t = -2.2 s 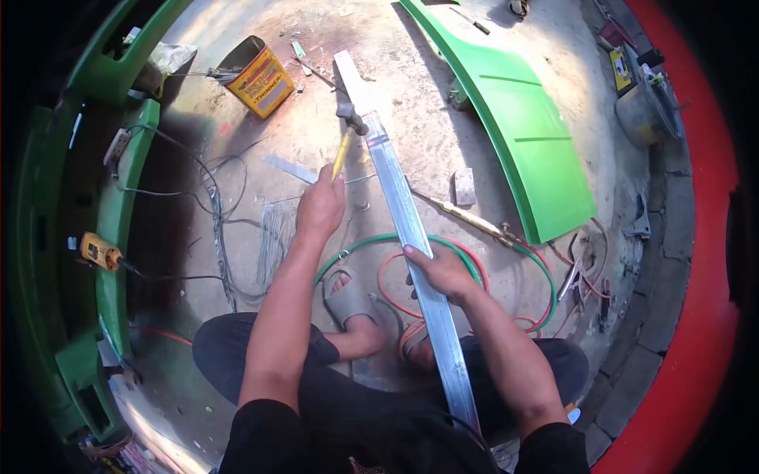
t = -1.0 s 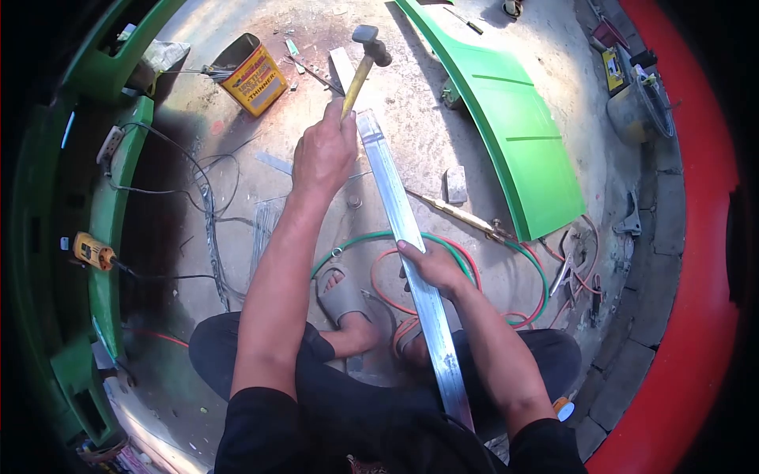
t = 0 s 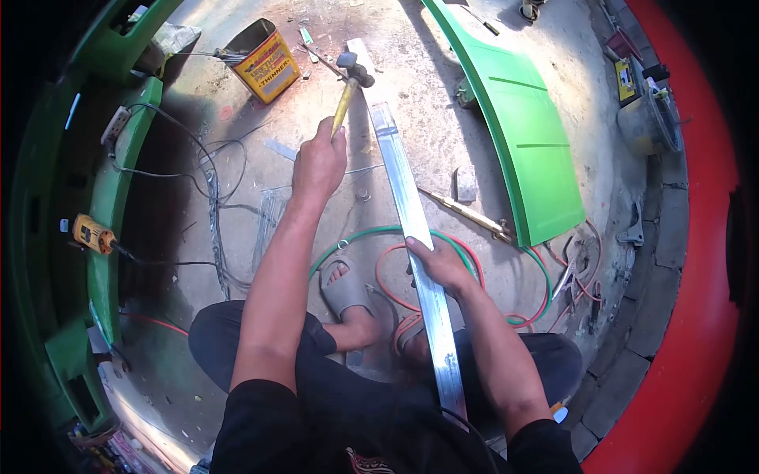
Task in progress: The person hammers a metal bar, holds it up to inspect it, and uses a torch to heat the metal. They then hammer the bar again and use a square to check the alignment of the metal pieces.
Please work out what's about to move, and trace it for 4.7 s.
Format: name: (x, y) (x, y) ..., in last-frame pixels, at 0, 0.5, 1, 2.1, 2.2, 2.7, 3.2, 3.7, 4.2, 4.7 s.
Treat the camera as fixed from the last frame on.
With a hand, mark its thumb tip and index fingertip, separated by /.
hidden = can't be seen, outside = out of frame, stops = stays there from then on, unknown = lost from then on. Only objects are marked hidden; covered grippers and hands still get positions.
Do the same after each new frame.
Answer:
long silver metal bar: (414, 223) (414, 221) (413, 222) (397, 204) (396, 205) (400, 208) (399, 207) (401, 207) (395, 207) (389, 211)
yellow-handled hammer: (343, 105) (344, 137) (352, 109) (340, 224) stops
steel try square: (283, 150) (283, 150) (283, 150) (342, 140) (351, 134) (366, 135) (367, 130) (364, 129) (330, 146) (377, 127)
left hand: (343, 134)/(335, 130) (341, 152)/(333, 147) (345, 132)/(338, 128) (326, 184)/(330, 168) (331, 181)/(340, 159) (344, 187)/(357, 164) (344, 187)/(356, 163) (342, 187)/(356, 163) (317, 193)/(323, 170) (329, 171)/(340, 153)
right hand: (409, 242)/(411, 254) (408, 238)/(410, 248) (406, 239)/(409, 249) (394, 248)/(413, 230) (391, 250)/(409, 233) (395, 250)/(411, 233) (397, 248)/(408, 232) (396, 250)/(409, 233) (390, 252)/(406, 230) (400, 268)/(411, 251)

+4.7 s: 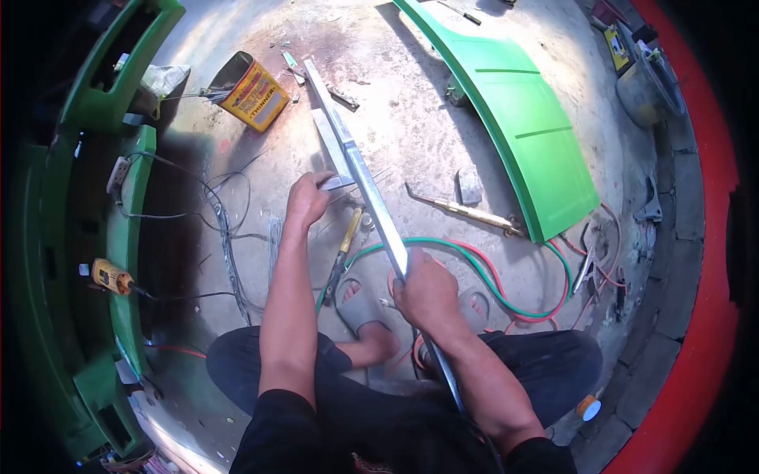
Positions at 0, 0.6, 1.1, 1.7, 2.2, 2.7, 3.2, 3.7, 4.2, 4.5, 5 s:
long silver metal bar: (385, 228) (384, 230) (400, 233) (404, 225) (422, 223) (420, 217) stops
yellow-handled hammer: (346, 243) (346, 243) (346, 243) (345, 234) (338, 176) (351, 146) (331, 128) (344, 123) (342, 119) (368, 148) (360, 148)
steel try square: (336, 155) (311, 183) (297, 203) (279, 225) stops
left hand: (324, 194)/(333, 174) (330, 223)/(339, 196) (319, 227)/(320, 212) (346, 260)/(334, 249) (338, 214)/(328, 205) (349, 183)/(339, 159) (333, 171)/(324, 145) (340, 164)/(335, 137) (342, 157)/(337, 131) (355, 158)/(350, 127) (356, 179)/(354, 154)
right hand: (403, 284)/(413, 266) (397, 285)/(406, 243) (418, 267)/(407, 256) (424, 257)/(416, 252) (416, 251)/(434, 228) (411, 247)/(437, 231) (409, 248)/(436, 234) stops

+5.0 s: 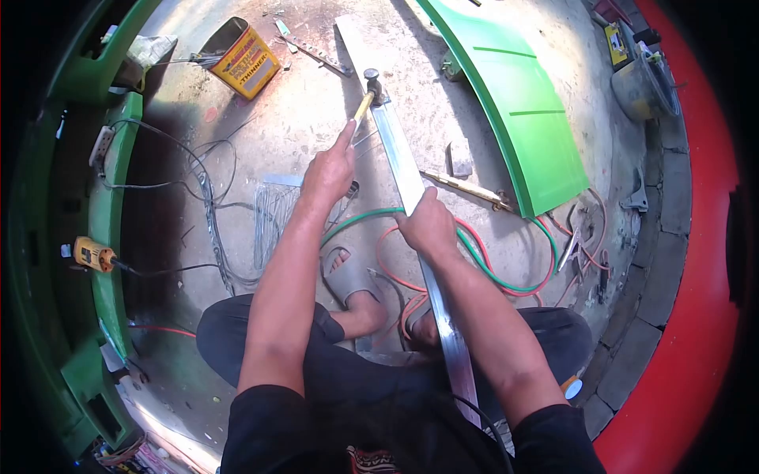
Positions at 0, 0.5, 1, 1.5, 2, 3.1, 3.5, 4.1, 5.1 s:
yellow-handled hammer: (361, 111) (349, 113) (330, 132) (369, 207) stops
steel try square: (285, 180) (285, 180) (285, 180) (285, 180) (285, 180) (314, 158) (314, 161) (360, 98) (379, 89)
wire torch striker with round cup: (343, 201) (343, 201) (343, 201) (342, 196) (335, 202) (323, 179) stops
left hand: (352, 144)/(350, 119) (339, 143)/(334, 120) (328, 163)/(323, 143) (344, 207)/(329, 199) (329, 216)/(313, 198) (348, 205)/(332, 197) (333, 205)/(320, 193) (353, 153)/(349, 135) (351, 152)/(348, 134)
right hand: (400, 218)/(428, 204) (399, 217)/(427, 204) (394, 219)/(427, 205) (406, 239)/(414, 223) (403, 239)/(416, 221) (412, 225)/(407, 226) stops

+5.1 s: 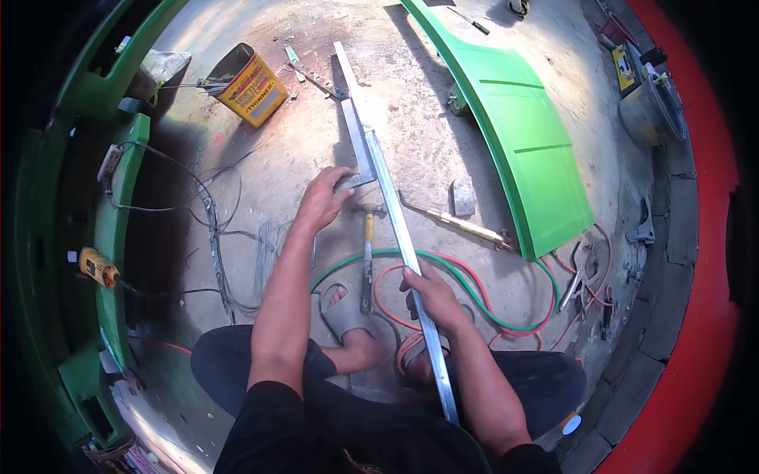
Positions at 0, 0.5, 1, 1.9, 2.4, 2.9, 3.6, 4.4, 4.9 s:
long silver metal bar: (397, 222) (397, 219) (397, 219) (396, 217) (396, 216) (396, 215) (399, 220) (384, 236) (380, 232)
steel try square: (359, 148) (349, 149) (358, 145) (351, 144) (353, 143) (354, 143) (356, 142) (337, 156) (337, 164)
right hand: (404, 269)/(402, 271) (405, 270)/(402, 270) (404, 270)/(402, 265) (406, 270)/(402, 270) (405, 269)/(402, 270) (405, 269)/(402, 270) (425, 257)/(400, 268) (400, 303)/(407, 264) (394, 303)/(404, 269)

